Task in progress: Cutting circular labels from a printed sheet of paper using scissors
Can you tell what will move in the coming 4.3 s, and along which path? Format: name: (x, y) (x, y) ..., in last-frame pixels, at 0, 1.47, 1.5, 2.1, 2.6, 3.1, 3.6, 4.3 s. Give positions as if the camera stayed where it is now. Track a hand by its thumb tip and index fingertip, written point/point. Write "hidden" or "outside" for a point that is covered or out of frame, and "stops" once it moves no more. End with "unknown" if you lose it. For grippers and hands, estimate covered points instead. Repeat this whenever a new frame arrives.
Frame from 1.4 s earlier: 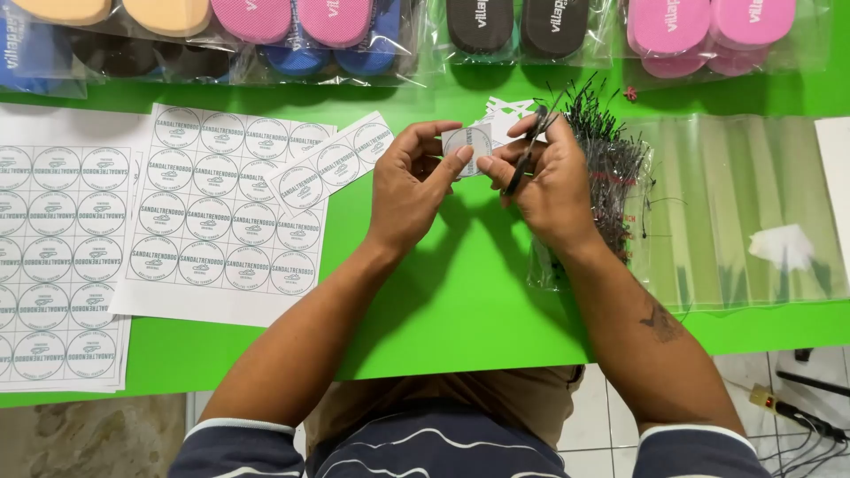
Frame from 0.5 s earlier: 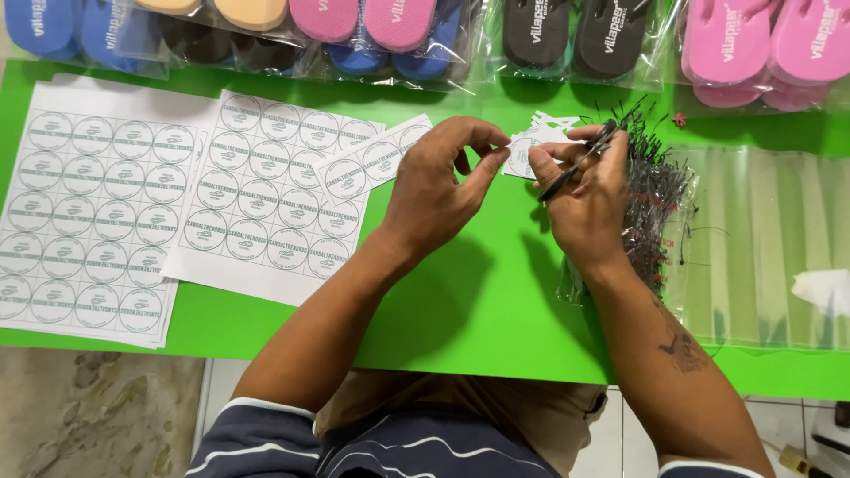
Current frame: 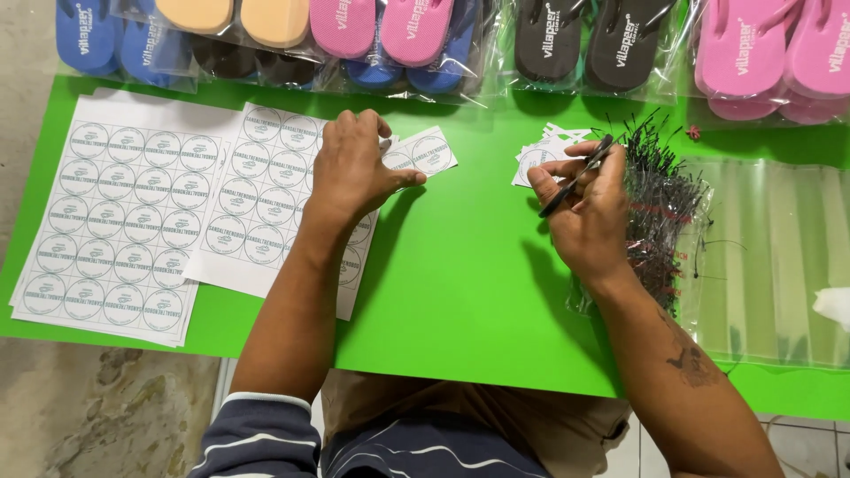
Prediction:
black-handled scissors: (579, 174) (646, 155) (649, 154) (641, 156) (640, 154) (574, 176) (519, 213) (521, 209)
paper strip of round labels: (398, 162) (528, 143) (532, 140) (523, 151) (520, 154) (463, 120) (471, 128) (486, 137)
left hand: (417, 183)/(381, 139) (468, 128)/(469, 141) (472, 129)/(472, 141) (532, 166)/(518, 178) (523, 170)/(511, 185) (479, 139)/(479, 148) (495, 135)/(498, 143) (502, 153)/(507, 157)
right hand: (529, 169)/(568, 152) (599, 140)/(637, 137) (604, 138)/(641, 137) (592, 142)/(636, 135) (590, 143)/(636, 134) (564, 176)/(525, 191) (498, 218)/(499, 254) (501, 215)/(510, 256)

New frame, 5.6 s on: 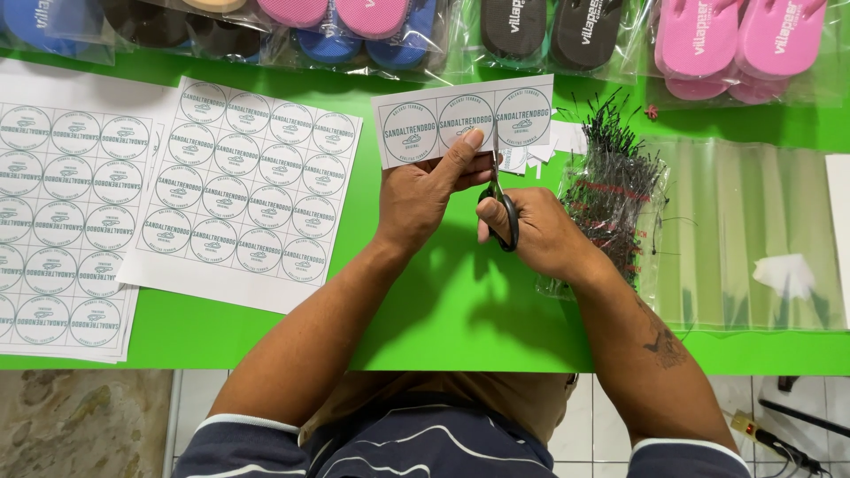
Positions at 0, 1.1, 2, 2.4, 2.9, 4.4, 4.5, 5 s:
left hand: (479, 140)/(484, 145) (479, 133)/(482, 139) (479, 134)/(482, 137) (480, 127)/(473, 132) (493, 136)/(482, 140) (492, 136)/(483, 149) (492, 136)/(481, 149) (480, 134)/(463, 124)
right hand: (477, 199)/(485, 241) (473, 196)/(480, 240) (471, 197)/(484, 240) (460, 204)/(476, 243) (472, 201)/(480, 239) (468, 200)/(480, 241) stops

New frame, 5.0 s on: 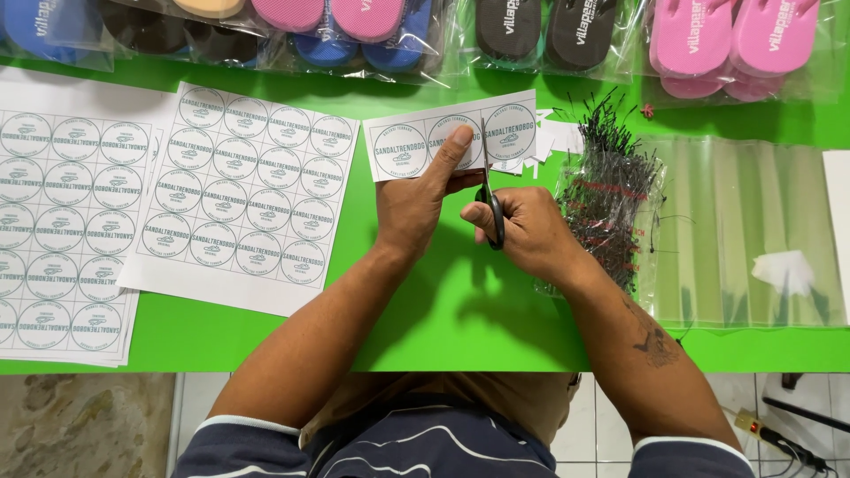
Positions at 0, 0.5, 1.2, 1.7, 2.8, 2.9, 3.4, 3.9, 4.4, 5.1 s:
black-handled scissors: (487, 193) (496, 191) (494, 190) (494, 188) (500, 185) (500, 185) (499, 185) (498, 187) (478, 206) (585, 150)
paper strip of round labels: (450, 137) (457, 146) (455, 145) (454, 143) (459, 155) (459, 155) (455, 155) (439, 156) (388, 127) (341, 137)
square paper label with round logo: hidden hidden hidden hidden hidden hidden hidden (525, 153) (458, 102) (515, 154)
left hand: (474, 136)/(459, 126) (481, 142)/(462, 128) (485, 138)/(467, 124) (481, 140)/(462, 121) (495, 149)/(475, 133) (494, 150)/(475, 132) (493, 146)/(476, 132) (498, 146)/(478, 133) (442, 123)/(424, 113) (339, 115)/(389, 119)
right hand: (462, 200)/(476, 239) (472, 200)/(479, 234) (467, 200)/(480, 238) (464, 199)/(478, 238) (475, 197)/(484, 233) (476, 197)/(484, 233) (473, 196)/(481, 233) (470, 196)/(484, 234) (454, 225)/(477, 251) (526, 142)/(568, 138)

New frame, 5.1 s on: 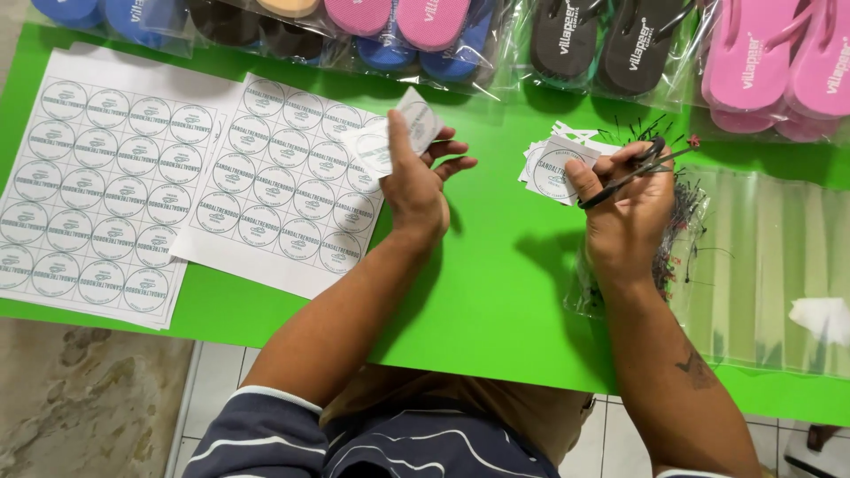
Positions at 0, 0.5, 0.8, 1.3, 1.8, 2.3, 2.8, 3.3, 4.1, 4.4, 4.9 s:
black-handled scissors: (631, 171) (636, 169) (639, 170) (600, 177) (610, 175) (537, 204) stops
paper strip of round labels: (394, 137) (351, 167) stops
square paper label with round logo: (560, 169) (568, 164) (561, 169) (527, 164) (540, 157) (508, 125) (516, 136) stops
left hand: (396, 116)/(441, 125) (381, 114)/(421, 146) (548, 175)/(529, 173) (515, 142)/(508, 142) (536, 171)/(527, 176) (513, 133)/(506, 145) (518, 144)/(510, 158) stops
right hand: (573, 158)/(615, 158) (582, 153)/(626, 156) (575, 155)/(617, 160) (545, 179)/(585, 168) (561, 168)/(597, 161) (530, 202)/(508, 241) (516, 211)/(523, 252) (520, 210)/(516, 254) stops

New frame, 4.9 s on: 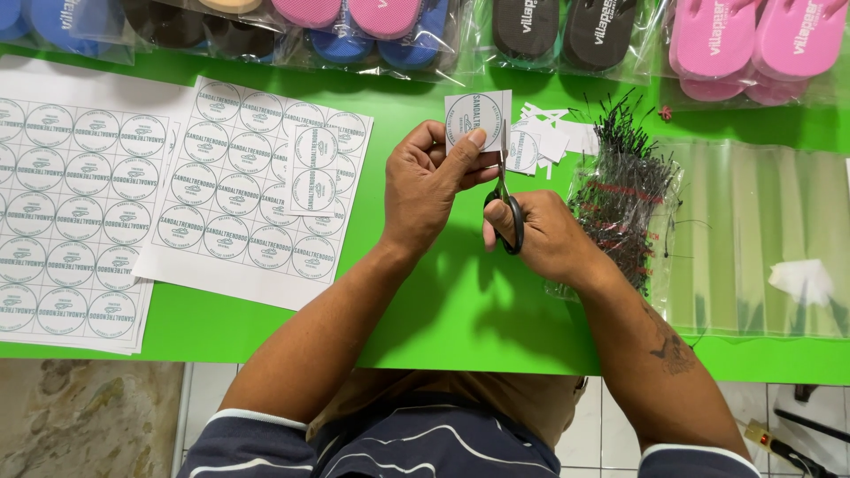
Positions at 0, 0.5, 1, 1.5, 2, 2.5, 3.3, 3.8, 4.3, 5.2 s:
square paper label with round logo: (477, 122) (476, 121) (474, 120) (472, 119) (462, 128) (475, 141) (472, 139) (471, 138) (471, 138) (464, 141)
right hand: (486, 198)/(490, 247) (483, 196)/(490, 247) (480, 196)/(489, 248) (479, 195)/(490, 247) (471, 207)/(487, 248) (482, 202)/(486, 242) (479, 201)/(490, 244) (476, 200)/(491, 245) (477, 197)/(492, 243) (471, 202)/(488, 244)

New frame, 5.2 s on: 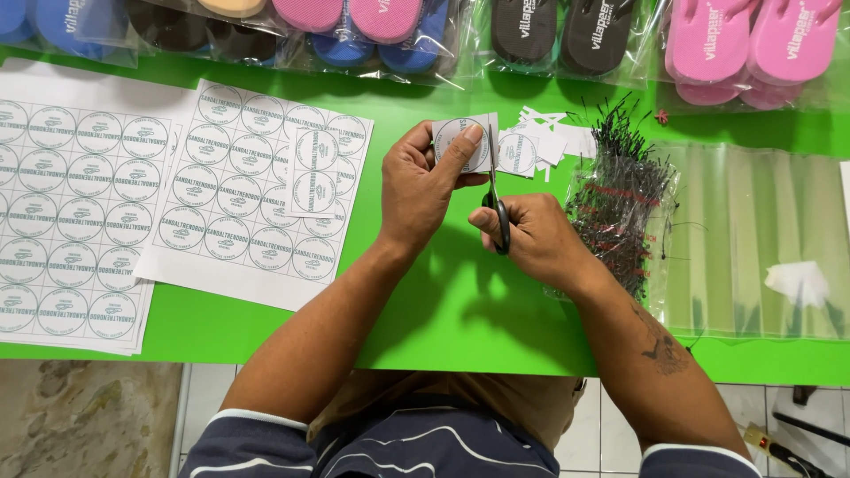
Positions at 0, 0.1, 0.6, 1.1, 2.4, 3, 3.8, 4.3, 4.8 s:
black-handled scissors: (495, 195) (498, 194) (504, 195) (504, 194) (501, 191) (501, 191) (552, 162) (605, 149) (591, 147)
square paper label with round logo: (464, 143) (469, 149) (474, 153) (474, 153) (472, 151) (471, 151) (467, 152) (536, 134) (513, 151)
left hand: (475, 127)/(468, 137) (479, 136)/(472, 145) (484, 140)/(476, 152) (484, 139)/(477, 148) (482, 138)/(475, 148) (482, 138)/(475, 147) (482, 141)/(475, 152) (486, 146)/(466, 131) (506, 199)/(503, 169)
right hand: (470, 203)/(487, 245) (474, 203)/(485, 244) (478, 202)/(487, 243) (480, 200)/(489, 244) (476, 199)/(491, 247) (474, 197)/(495, 247) (503, 157)/(496, 176) (552, 145)/(586, 137) (542, 141)/(581, 128)

